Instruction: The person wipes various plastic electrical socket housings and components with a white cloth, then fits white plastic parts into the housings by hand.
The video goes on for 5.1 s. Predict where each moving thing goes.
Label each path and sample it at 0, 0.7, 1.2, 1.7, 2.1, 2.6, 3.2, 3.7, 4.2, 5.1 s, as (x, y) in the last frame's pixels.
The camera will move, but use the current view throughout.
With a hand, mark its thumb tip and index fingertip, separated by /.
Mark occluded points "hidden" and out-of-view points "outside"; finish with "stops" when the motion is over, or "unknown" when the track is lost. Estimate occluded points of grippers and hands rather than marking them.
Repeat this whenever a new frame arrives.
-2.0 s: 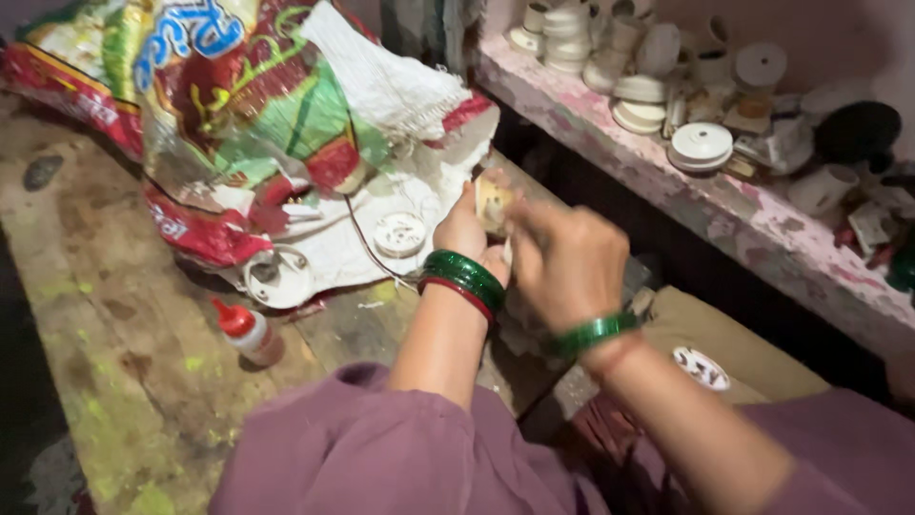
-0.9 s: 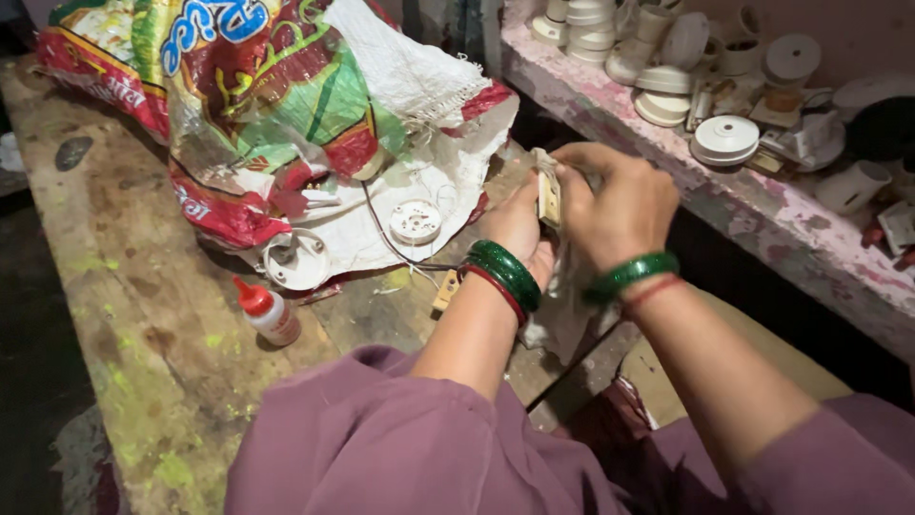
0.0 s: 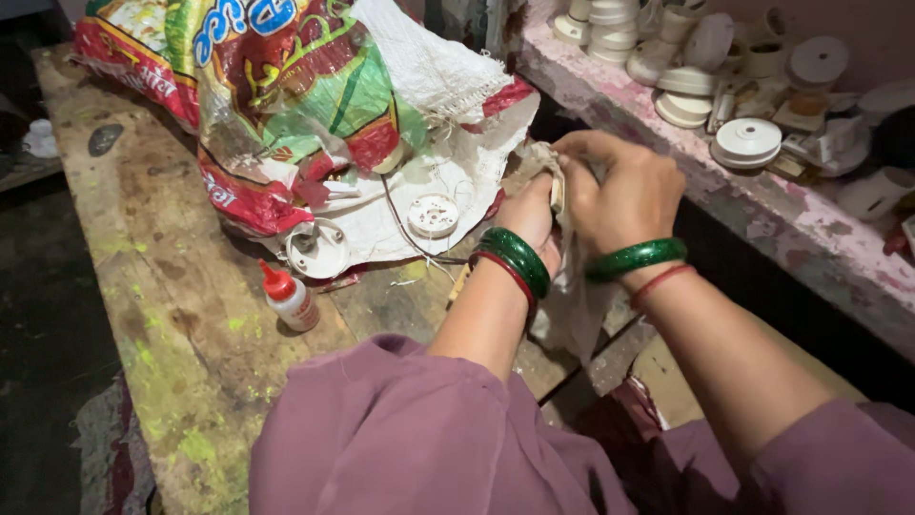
off-white wiping cloth: (569, 286) (566, 299) (582, 299) (592, 293) (568, 290) (568, 285) (570, 288) (639, 285) (774, 256) (751, 244)
yellowed rectangular five-hole socket: (555, 193) (552, 192) (573, 183) (557, 199) (558, 204) (544, 206) (532, 201) (693, 149) outside (878, 86)
left hand: (549, 176)/(561, 172) (532, 162)/(554, 159) (543, 156)/(567, 153) (531, 155)/(566, 159) (544, 165)/(559, 165) (519, 165)/(532, 166) (512, 153)/(531, 164) (701, 188)/(634, 176) (838, 175)/(827, 150) (811, 153)/(789, 135)
right hand: (566, 164)/(557, 154) (576, 233)/(574, 220) (586, 213)/(581, 214) (606, 204)/(613, 183) (578, 192)/(582, 167) (580, 201)/(580, 186) (597, 208)/(590, 212) (726, 162)/(685, 167) outside outside

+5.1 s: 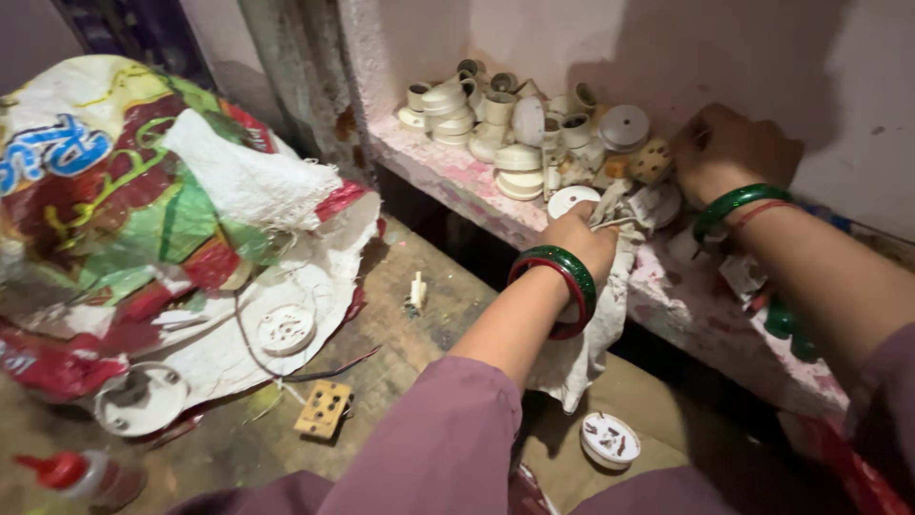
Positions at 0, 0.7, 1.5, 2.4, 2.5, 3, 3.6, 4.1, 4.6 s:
off-white wiping cloth: (595, 312) (439, 314) (390, 358) (248, 323) (315, 334) (354, 423) (359, 421) (359, 435) (361, 449)
round white plastic ceiling rose: (286, 329) (286, 329) hidden hidden (311, 317) (320, 322) (330, 328) (337, 333) (345, 337)
left hand: (615, 226)/(601, 209) (376, 219)/(388, 222) (317, 336)/(302, 306) (285, 281)/(318, 264) (297, 288)/(332, 272) (271, 275)/(323, 255) (264, 277)/(323, 260) (271, 274)/(319, 259) (277, 265)/(323, 258)
right hand: (677, 140)/(695, 136) (410, 240)/(408, 218) (377, 306)/(380, 291) (277, 341)/(252, 303) (316, 297)/(304, 274) (325, 288)/(325, 281) (339, 292)/(333, 280) (330, 319)/(318, 299) (334, 341)/(316, 311)

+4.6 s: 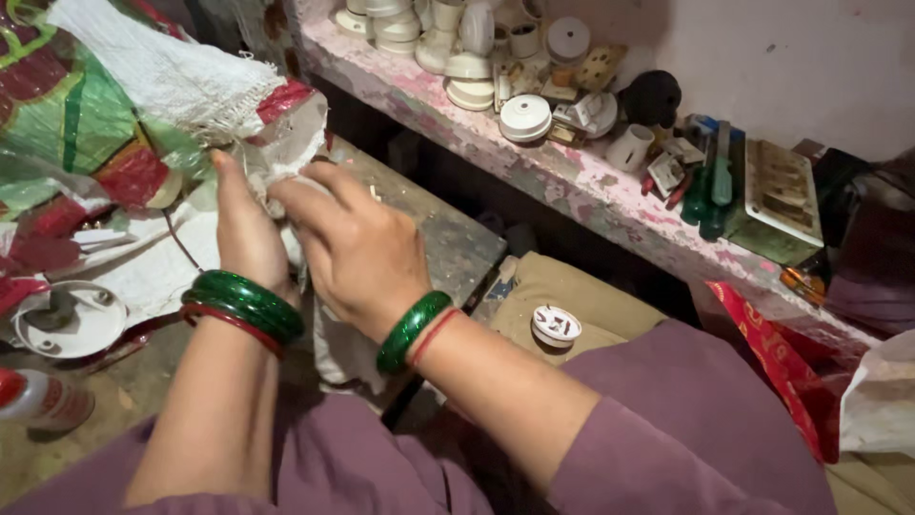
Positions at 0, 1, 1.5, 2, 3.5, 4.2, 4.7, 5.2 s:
off-white wiping cloth: (337, 329) (363, 299) (369, 292) (358, 323) (367, 303) (369, 312) (376, 317) (368, 279)
round white plastic ceiling rose: (299, 233) (331, 230) (315, 224) hidden hidden (321, 204) (322, 196) (323, 189)
left hand: (209, 157)/(256, 160) (326, 165)/(347, 166) (338, 235)/(332, 217) (328, 202)/(312, 201) (333, 219)/(318, 205) (345, 217)/(326, 195) (334, 207)/(319, 206) (338, 201)/(324, 179)
right hand: (297, 224)/(274, 191) (354, 170)/(340, 152) (333, 184)/(312, 165) (313, 194)/(293, 161) (295, 208)/(276, 177) (341, 153)/(334, 155) (319, 185)/(304, 156) (333, 147)/(326, 135)

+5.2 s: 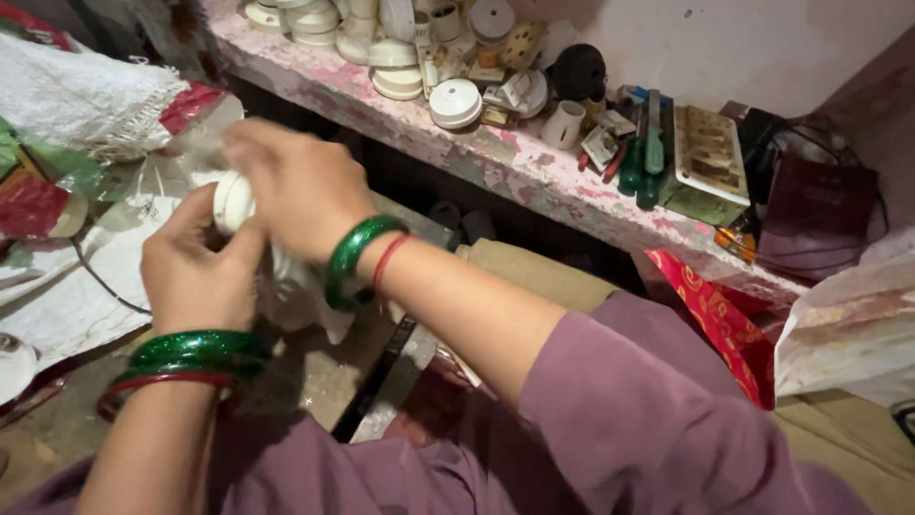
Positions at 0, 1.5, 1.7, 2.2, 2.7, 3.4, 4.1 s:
off-white wiping cloth: (303, 293) (296, 301) (301, 291) (311, 298) (295, 306) (294, 313) (225, 279)
round white plastic ceiling rose: (236, 203) hidden (250, 188) (265, 205) (243, 199) (211, 197) (203, 246)
left hand: (257, 215)/(241, 192) (259, 200)/(252, 193) (261, 200)/(257, 184) (278, 214)/(267, 191) (260, 212)/(242, 198) (163, 169)/(211, 164) (164, 184)/(207, 175)
right hand: (245, 156)/(237, 144) (226, 190)/(209, 158) (249, 127)/(244, 115) (309, 171)/(287, 175) (252, 144)/(239, 126) (242, 203)/(248, 161) (190, 235)/(179, 209)

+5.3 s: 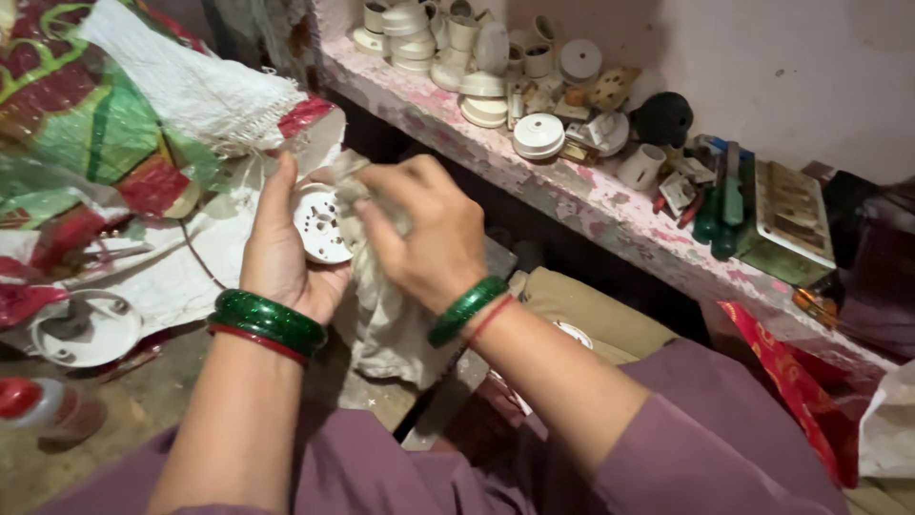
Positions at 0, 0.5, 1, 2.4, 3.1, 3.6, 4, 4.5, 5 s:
off-white wiping cloth: (386, 308) (358, 367) (345, 317) (403, 308) (403, 270) (387, 318) (389, 328) (378, 325) (376, 315)
round white plastic ceiling rose: (325, 223) (305, 227) (317, 238) (324, 224) (339, 243) (357, 226) (357, 242) (347, 220) (325, 235)
left hand: (292, 170)/(325, 174) (290, 179)/(301, 182) (307, 191)/(311, 188) (282, 188)/(335, 192) (357, 261)/(349, 244) (376, 235)/(356, 207) (374, 259)/(357, 241) (360, 241)/(353, 216) (319, 193)/(342, 192)
right hand: (363, 203)/(361, 176) (325, 260)/(322, 233) (337, 273)/(332, 249) (364, 250)/(368, 198) (409, 163)/(424, 138) (387, 191)/(379, 192) (366, 198)/(361, 182) (380, 185)/(376, 204) (341, 221)/(332, 186)

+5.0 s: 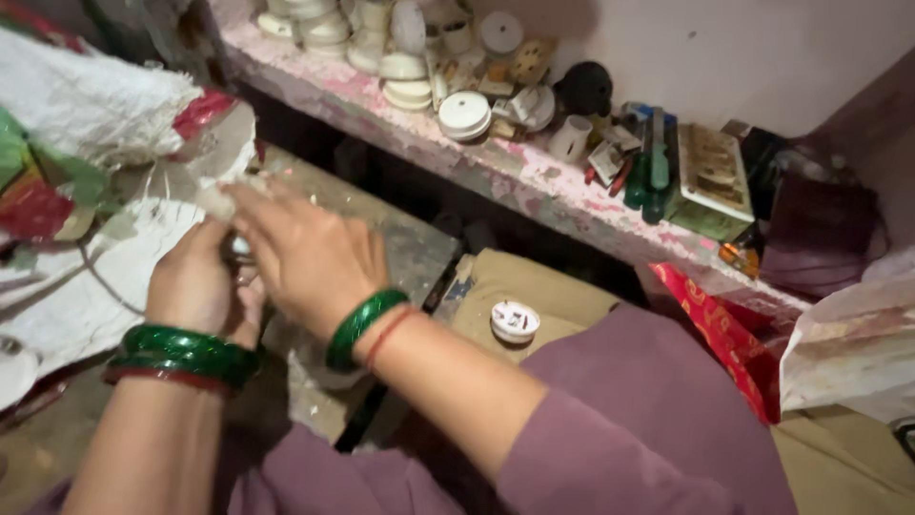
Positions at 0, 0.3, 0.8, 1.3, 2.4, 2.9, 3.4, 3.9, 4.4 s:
off-white wiping cloth: (300, 322) (311, 338) (294, 354) (319, 336) (333, 298) (403, 258) (401, 206) (363, 186) (358, 192)
round white plastic ceiling rose: (240, 243) (237, 217) (226, 233) (245, 217) (410, 148) (520, 111) (484, 74) (409, 49) (405, 47)
left hand: (225, 198)/(255, 195) (218, 202)/(250, 196) (187, 219)/(229, 204) (192, 191)/(237, 189) (335, 230)/(322, 215) (456, 208)/(416, 183) (448, 155)/(419, 99) (408, 125)/(382, 49) (401, 127)/(357, 61)
right hand: (245, 228)/(233, 190) (242, 180)/(236, 155) (252, 206)/(253, 184) (257, 225)/(265, 213) (418, 136)/(419, 133) (520, 117)/(521, 87) (473, 97)/(491, 54) (397, 62)/(428, 45) (403, 71)/(424, 38)

